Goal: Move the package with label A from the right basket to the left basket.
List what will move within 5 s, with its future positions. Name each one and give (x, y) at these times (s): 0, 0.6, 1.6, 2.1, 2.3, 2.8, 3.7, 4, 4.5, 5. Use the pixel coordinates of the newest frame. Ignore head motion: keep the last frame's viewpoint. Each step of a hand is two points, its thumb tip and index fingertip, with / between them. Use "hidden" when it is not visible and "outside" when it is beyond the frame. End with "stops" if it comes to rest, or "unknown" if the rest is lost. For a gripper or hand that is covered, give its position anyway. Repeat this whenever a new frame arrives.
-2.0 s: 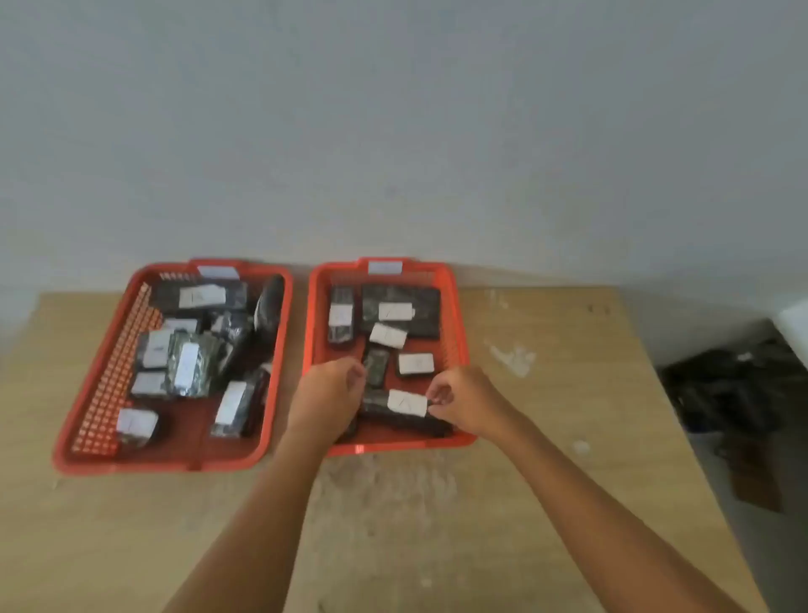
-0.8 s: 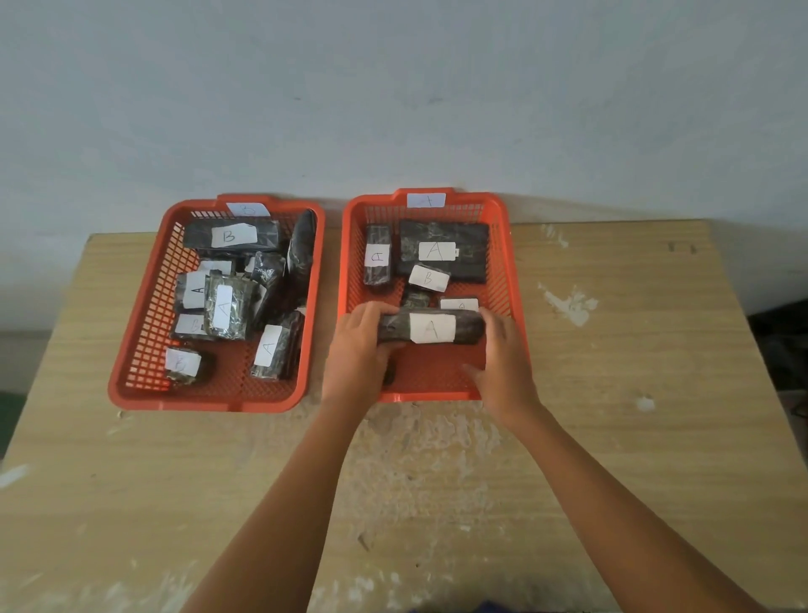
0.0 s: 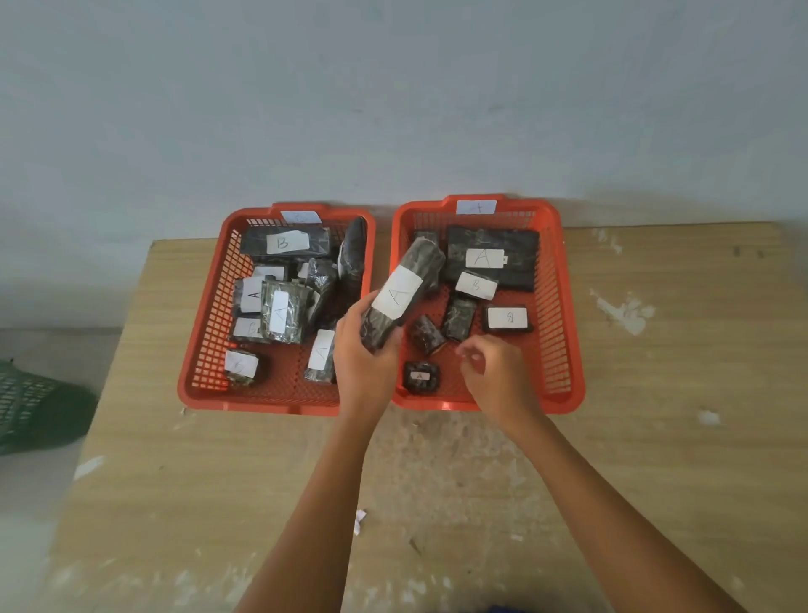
long black package labeled A: (400, 291) (458, 349) (491, 371) stops
small black package labeled B: (476, 287) (476, 287) (476, 287) (476, 287) (484, 288) (401, 272) (290, 353) (259, 376) stops
small black package labeled B: (508, 319) (508, 319) (508, 319) (508, 319) (504, 325) (450, 306) (318, 368) (280, 385) stops
flat black package labeled B: (458, 317) (458, 317) (458, 317) (458, 317) (458, 317) (458, 317) (458, 317) (458, 317) (458, 309) (456, 301)
left hand: (398, 332)/(378, 294) (424, 370)/(437, 328) (461, 389)/(469, 347) (446, 294)/(460, 277) (468, 297)/(488, 270) (416, 285)/(390, 254) (265, 345)/(273, 340) (358, 319)/(364, 317) (399, 344)/(404, 338) (409, 333)/(408, 323)
right hand: (465, 360)/(457, 352) (546, 312)/(529, 296) (540, 313)/(525, 300) (519, 333)/(512, 306) (516, 339)/(512, 316) (435, 321)/(456, 306) (325, 332)/(323, 335) (474, 305)/(476, 305) (450, 315)/(472, 315) (457, 319)/(463, 308)

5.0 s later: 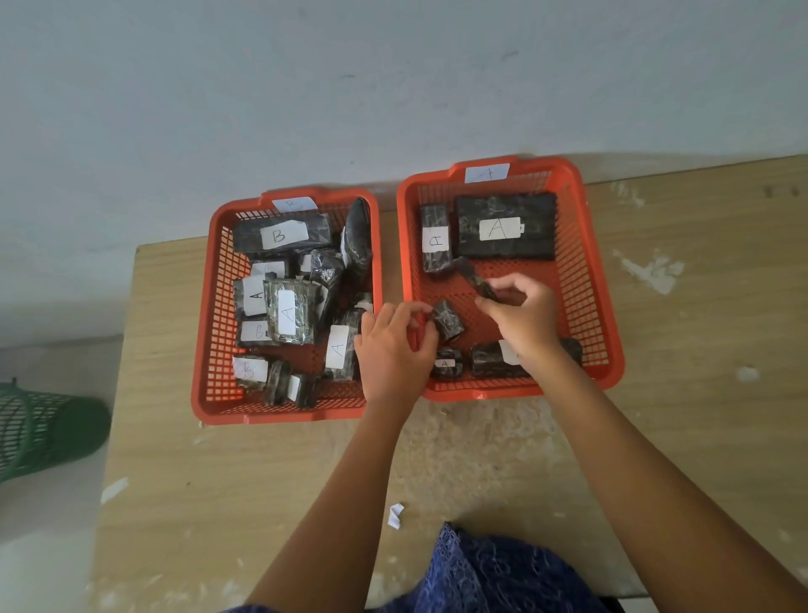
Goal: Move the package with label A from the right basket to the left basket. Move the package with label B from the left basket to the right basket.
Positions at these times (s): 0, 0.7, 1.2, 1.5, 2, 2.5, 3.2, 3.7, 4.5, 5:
flat black package labeled B: (477, 282) (392, 287) (399, 297) (405, 296) (404, 299) (236, 330) (270, 366) stops
small shiny package labeled B: (447, 320) (447, 320) (459, 311) (470, 302) (486, 303) (351, 320) (300, 359) (350, 349) stops
square greenish package labeled A: (292, 311) (292, 311) (292, 311) (292, 311) (292, 311) (292, 311) (292, 311) (291, 309) (341, 276) (461, 286)
medium black package labeled A: (340, 350) (340, 350) (340, 350) (340, 350) (340, 350) (340, 350) (338, 350) (337, 350) (438, 295) (520, 286)
left hand: (430, 322)/(428, 311) (373, 304)/(355, 289) (384, 310)/(363, 295) (390, 310)/(370, 294) (390, 312)/(371, 296) (203, 344)/(185, 321) (257, 380)/(241, 375) (314, 327)/(263, 311) (332, 279)/(310, 261) (453, 274)/(455, 250)
right hand: (479, 301)/(485, 289) (453, 317)/(468, 301) (450, 329)/(467, 306) (462, 324)/(471, 298) (495, 316)/(494, 309) (342, 338)/(339, 318) (287, 349)/(294, 337) (338, 367)/(347, 306) (453, 271)/(468, 255) (533, 272)/(544, 255)

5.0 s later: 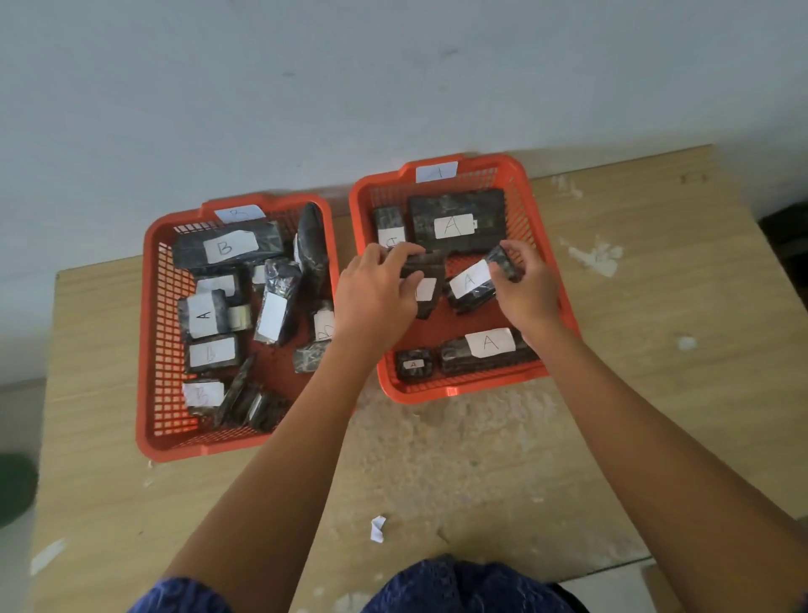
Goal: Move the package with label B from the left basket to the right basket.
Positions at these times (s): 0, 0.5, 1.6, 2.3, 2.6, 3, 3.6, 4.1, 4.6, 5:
square greenish package labeled A: (423, 284) (381, 274) (422, 298) (402, 306) stops
medium black package labeled A: (480, 279) (471, 284) (467, 268) stops
shiny black A package with two labels: (276, 303) (276, 303) (276, 303) (276, 322) (269, 321) (243, 344) (246, 353) (236, 351) (252, 378) (309, 308)
left hand: (413, 272)/(413, 249) (410, 272)/(356, 257) (448, 303)/(416, 280) (217, 382)/(218, 393) (218, 375)/(208, 367) (216, 370)/(198, 352) (201, 370)/(208, 378) (205, 370)/(189, 347) (207, 351)/(212, 388) (227, 343)/(240, 346)
right hand: (491, 265)/(499, 247) (480, 304)/(464, 268) (470, 273)/(456, 253) (260, 305)/(279, 288) (262, 309)/(299, 292) (233, 323)/(267, 342) (250, 326)/(295, 352) (259, 345)/(268, 358) (233, 349)/(254, 331) (298, 321)/(317, 322)

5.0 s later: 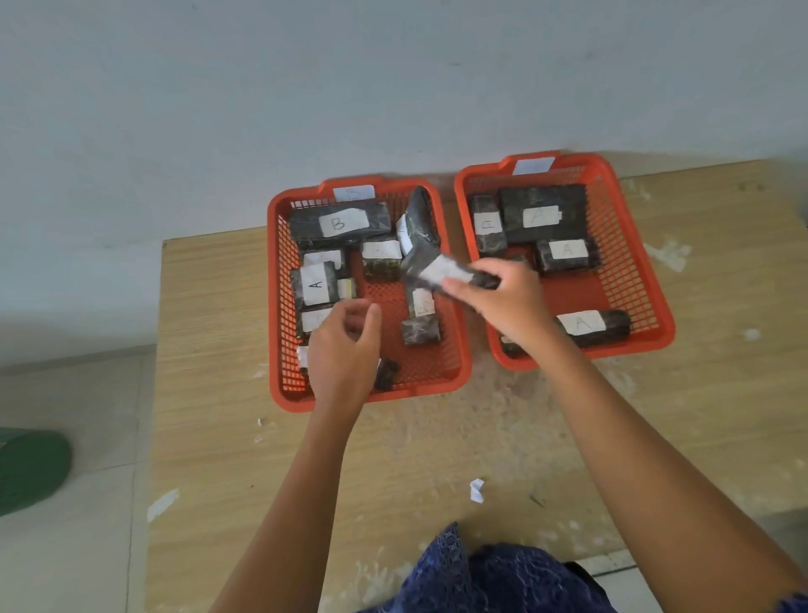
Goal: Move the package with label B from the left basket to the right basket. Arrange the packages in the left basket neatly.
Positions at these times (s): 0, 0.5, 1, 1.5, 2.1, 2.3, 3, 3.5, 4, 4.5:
small black package labeled B: (385, 373) (385, 373) (385, 373) (385, 373) (383, 370) (382, 371) (378, 294) (372, 300) (369, 299) (371, 290)
flat black package labeled B: (351, 355) (351, 355) (351, 355) (351, 355) (358, 353) (360, 355) (291, 300) (288, 300) stops
shiny black A package with two labels: (448, 273) (530, 271) (522, 275) stops
left hand: (369, 302)/(372, 308) (381, 322)/(384, 315) (310, 323)/(312, 317) (282, 348)/(277, 336) (366, 376)/(346, 339) (367, 388)/(353, 335) (262, 316)/(266, 301) (261, 315)/(263, 305) (258, 317)/(260, 304) (253, 322)/(258, 307)
right hand: (443, 283)/(454, 286) (532, 274)/(543, 286) (401, 352)/(391, 331) (401, 347)/(392, 337) (357, 389)/(373, 359) (363, 393)/(374, 356) (388, 307)/(374, 278) (376, 314)/(352, 275) (373, 289)/(388, 301) (383, 278)/(395, 284)

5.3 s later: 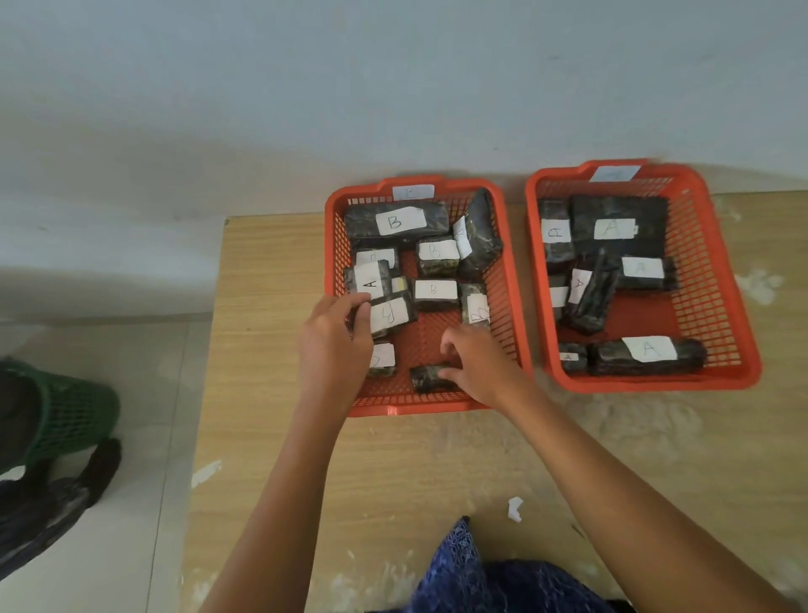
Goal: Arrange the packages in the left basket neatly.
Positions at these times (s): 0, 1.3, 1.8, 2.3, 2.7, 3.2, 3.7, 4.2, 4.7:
flat black package labeled B: (389, 313) (434, 316) (432, 325) stops
small shiny package labeled B: (456, 340) (456, 340) (456, 340) (456, 340) (456, 340) (474, 342) (491, 343) (474, 325) (465, 334)
small black package labeled A: (369, 281) (369, 281) (369, 281) (372, 282) (402, 282) (521, 285) (524, 297) (650, 299) (649, 315)
left hand: (363, 306)/(368, 294) (426, 360)/(405, 359) (367, 348)/(371, 328) (370, 288)/(359, 263) (401, 280)/(390, 268) (489, 348)/(474, 307) (489, 359)/(473, 322) (472, 335)/(456, 298) (445, 316)/(446, 325)
right hand: (435, 374)/(442, 357) (440, 307)/(435, 298) (433, 323)/(442, 299) (435, 307)/(433, 302) (432, 281)/(437, 251) (519, 287)/(524, 276) (522, 297)/(523, 301) (651, 299)/(652, 307) (482, 315)/(480, 298)

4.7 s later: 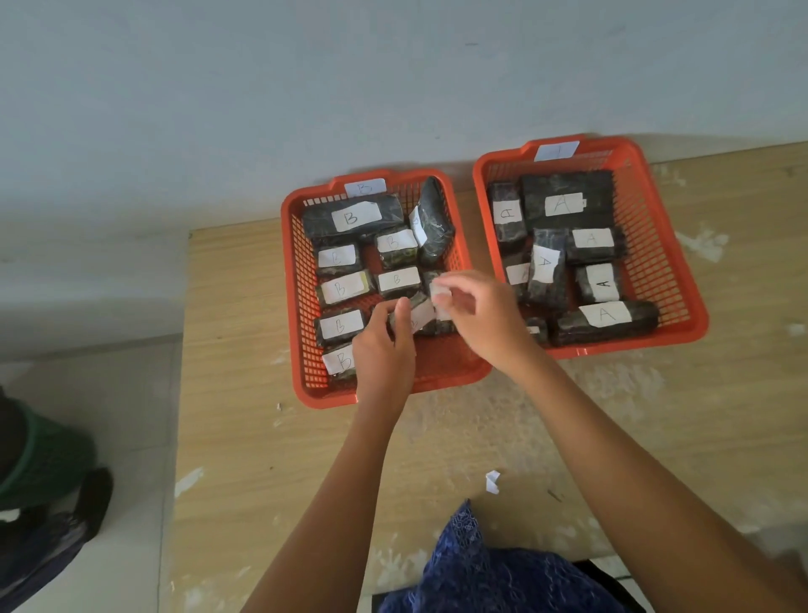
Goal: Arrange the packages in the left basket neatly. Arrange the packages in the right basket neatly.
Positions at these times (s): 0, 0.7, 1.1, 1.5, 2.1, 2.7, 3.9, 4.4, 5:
small shiny package labeled B: (417, 313) (428, 305) (438, 338) (440, 357) (430, 360) (424, 360) hidden (424, 345) hidden
left hand: (401, 301)/(406, 310) (415, 312)/(402, 281) (430, 338)/(425, 315) (442, 367)/(427, 337) (388, 373)/(374, 334) (357, 330)/(360, 311) (342, 347)/(346, 323) (389, 353)/(380, 332) (479, 303)/(478, 304)
right hand: (437, 296)/(434, 281) (439, 302)/(444, 287) (476, 304)/(467, 291) (469, 306)/(455, 297) (448, 365)/(430, 349) (425, 368)/(407, 344) (398, 356)/(386, 334) (446, 346)/(432, 340) (522, 308)/(523, 309)

